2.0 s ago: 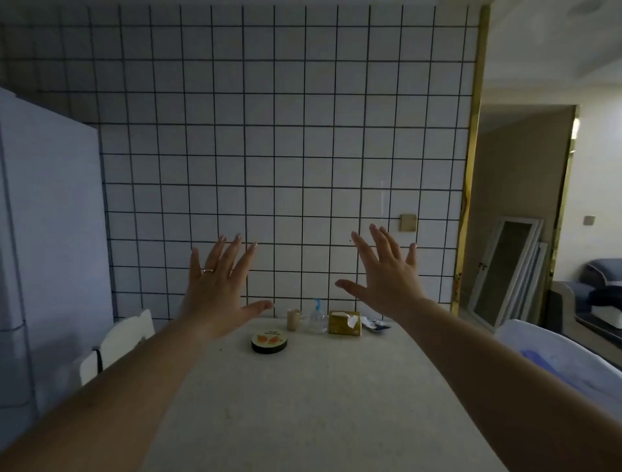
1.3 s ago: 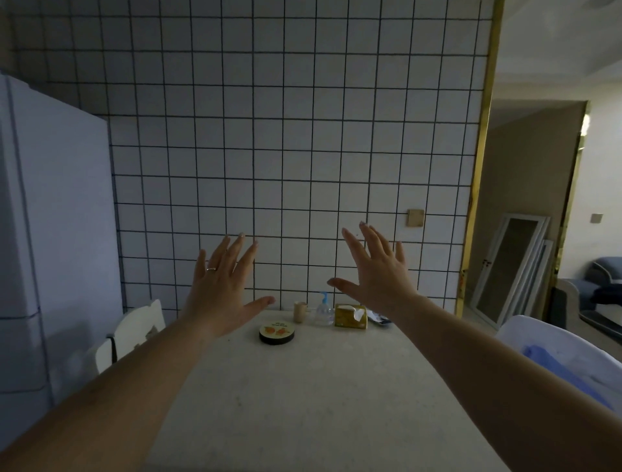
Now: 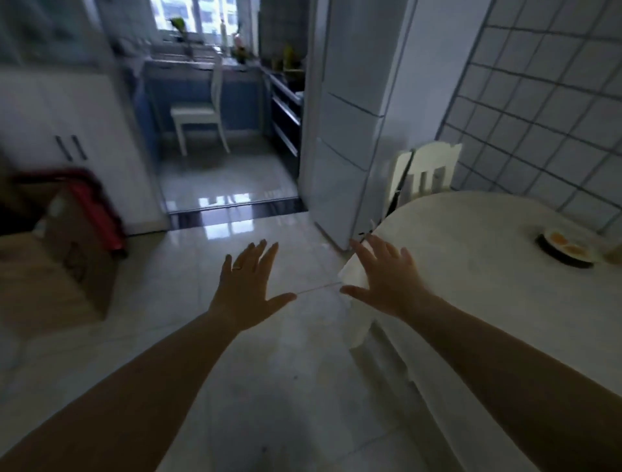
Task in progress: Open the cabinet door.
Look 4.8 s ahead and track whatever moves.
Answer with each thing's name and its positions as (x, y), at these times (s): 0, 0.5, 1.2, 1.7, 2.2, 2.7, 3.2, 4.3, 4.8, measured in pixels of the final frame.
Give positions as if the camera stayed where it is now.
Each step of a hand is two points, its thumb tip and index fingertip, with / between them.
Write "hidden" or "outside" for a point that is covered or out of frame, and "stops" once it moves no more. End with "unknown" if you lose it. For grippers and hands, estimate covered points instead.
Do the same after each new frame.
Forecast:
left hand: (297, 292)/(273, 241) (21, 442)/outside unknown
right hand: (340, 285)/(354, 233) (102, 401)/(99, 324) unknown

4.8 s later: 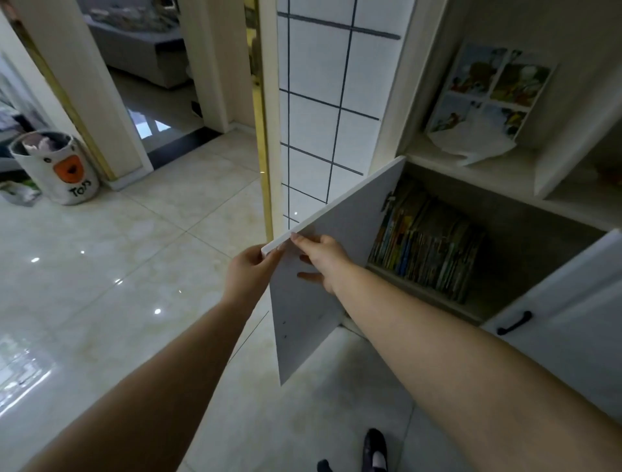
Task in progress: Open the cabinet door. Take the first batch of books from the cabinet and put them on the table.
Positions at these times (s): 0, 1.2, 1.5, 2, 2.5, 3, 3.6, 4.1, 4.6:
white cabinet door with black handle: (326, 272) (304, 256) stops
stack of books with green bear cover: (457, 265) (457, 265) (457, 265) (457, 265) (457, 265) (459, 260) (464, 258) (467, 263) (452, 284)
left hand: (283, 242)/(281, 258) (381, 324)/(365, 312) (452, 295)/(429, 286) (487, 267)/(465, 253) (472, 273)/(456, 243) (466, 275)/(461, 254) (489, 277)/(450, 255) (488, 274)/(454, 254) (475, 274)/(449, 255)
right hand: (289, 232)/(297, 239) (402, 310)/(401, 314) (474, 290)/(478, 294) (491, 268)/(496, 264) (463, 267)/(475, 263) (459, 278)/(470, 266) (477, 288)/(479, 276) (475, 286)/(478, 274) (472, 285)/(486, 274)

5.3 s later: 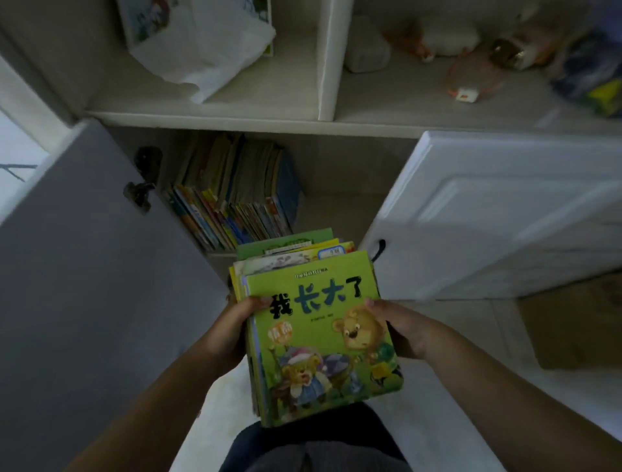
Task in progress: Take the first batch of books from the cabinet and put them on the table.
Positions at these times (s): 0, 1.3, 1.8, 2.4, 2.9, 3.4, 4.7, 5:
stack of books with green bear cover: (316, 331) outside hidden hidden hidden hidden hidden hidden

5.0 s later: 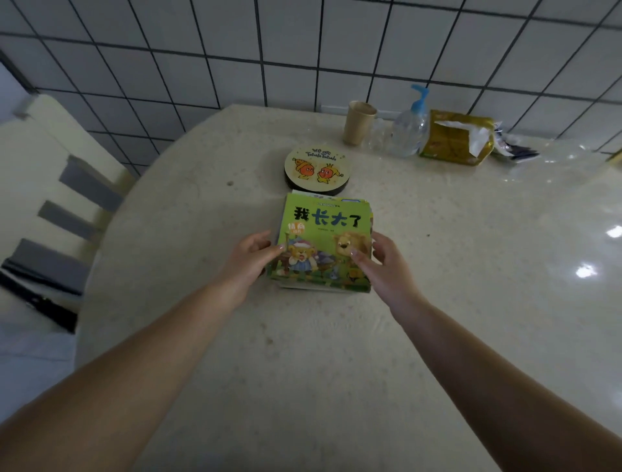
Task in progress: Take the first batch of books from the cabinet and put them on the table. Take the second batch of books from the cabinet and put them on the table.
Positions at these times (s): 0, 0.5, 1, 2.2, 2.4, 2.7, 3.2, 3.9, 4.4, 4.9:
left hand: (282, 245)/(282, 236) (276, 379)/(254, 356) outside unknown
right hand: (351, 250)/(367, 231) (344, 366)/(350, 318) outside unknown

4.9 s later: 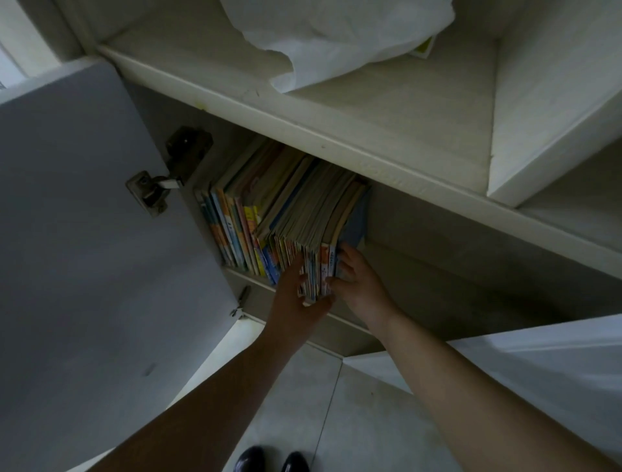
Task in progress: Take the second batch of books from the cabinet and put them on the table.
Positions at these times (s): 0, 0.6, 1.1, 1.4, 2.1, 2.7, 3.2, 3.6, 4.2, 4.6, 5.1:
stack of books with blue family cover: (330, 236) (336, 235) (343, 235) (342, 233) (340, 226) (335, 286) (328, 408) (321, 465) outside hidden hidden
left hand: (333, 294)/(325, 261) (342, 294)/(324, 257) (353, 298)/(334, 258) (353, 281)/(333, 249) (351, 254)/(323, 238) (341, 277)/(319, 263) (305, 378)/(300, 347) (292, 420)/(301, 391) outside unknown
right hand: (326, 278)/(327, 246) (331, 277)/(333, 247) (338, 277)/(341, 247) (349, 280)/(346, 248) (350, 273)/(345, 254) (348, 296)/(345, 268) (393, 405)/(403, 348) outside/(397, 466) outside unknown

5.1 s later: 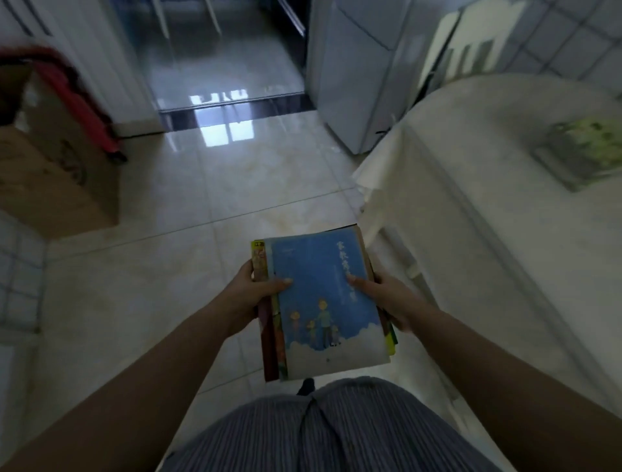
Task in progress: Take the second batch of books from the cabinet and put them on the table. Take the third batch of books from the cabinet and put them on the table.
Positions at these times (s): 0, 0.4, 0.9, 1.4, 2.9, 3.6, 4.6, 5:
stack of books with blue family cover: (321, 304) (414, 294) (492, 273) (550, 276) (598, 251) (608, 239) (608, 239) hidden
left hand: (292, 280)/(282, 262) (427, 252)/(420, 248) (531, 210)/(525, 209) (602, 215)/(593, 215) outside outside (418, 148)/(400, 141) (322, 204)/(300, 196)
right hand: (343, 277)/(346, 283) (474, 268)/(464, 282) (567, 240)/(553, 257) outside/(620, 263) outside outside (443, 145)/(437, 138) (348, 183)/(335, 170)

